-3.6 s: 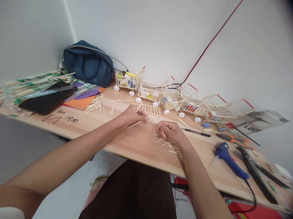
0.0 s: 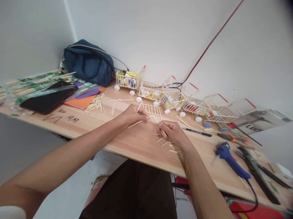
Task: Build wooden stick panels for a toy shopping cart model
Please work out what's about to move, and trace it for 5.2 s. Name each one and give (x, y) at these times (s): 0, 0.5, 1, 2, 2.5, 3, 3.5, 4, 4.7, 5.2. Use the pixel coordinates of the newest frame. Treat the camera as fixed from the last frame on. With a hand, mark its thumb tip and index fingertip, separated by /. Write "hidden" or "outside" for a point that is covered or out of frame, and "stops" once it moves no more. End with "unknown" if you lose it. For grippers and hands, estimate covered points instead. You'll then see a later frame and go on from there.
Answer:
short wooden stick: (139, 107) (140, 107) (139, 107) (139, 104) (140, 123) (138, 116) (143, 115) stops
left hand: (149, 119)/(149, 118) (149, 119)/(149, 118) (151, 118)/(149, 118) (151, 106)/(146, 110) (145, 124)/(146, 128) (147, 121)/(148, 119) (147, 120)/(144, 124) (146, 120)/(138, 124) stops

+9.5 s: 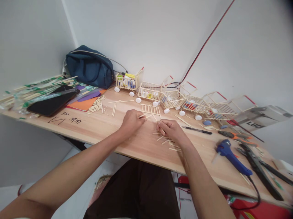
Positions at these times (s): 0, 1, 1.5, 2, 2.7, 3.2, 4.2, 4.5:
right hand: (157, 122)/(157, 130) (157, 122)/(158, 130) (157, 122)/(157, 130) (157, 122)/(157, 130) (157, 122)/(157, 130) (159, 119)/(157, 127) (157, 123)/(153, 116) (158, 121)/(155, 116)

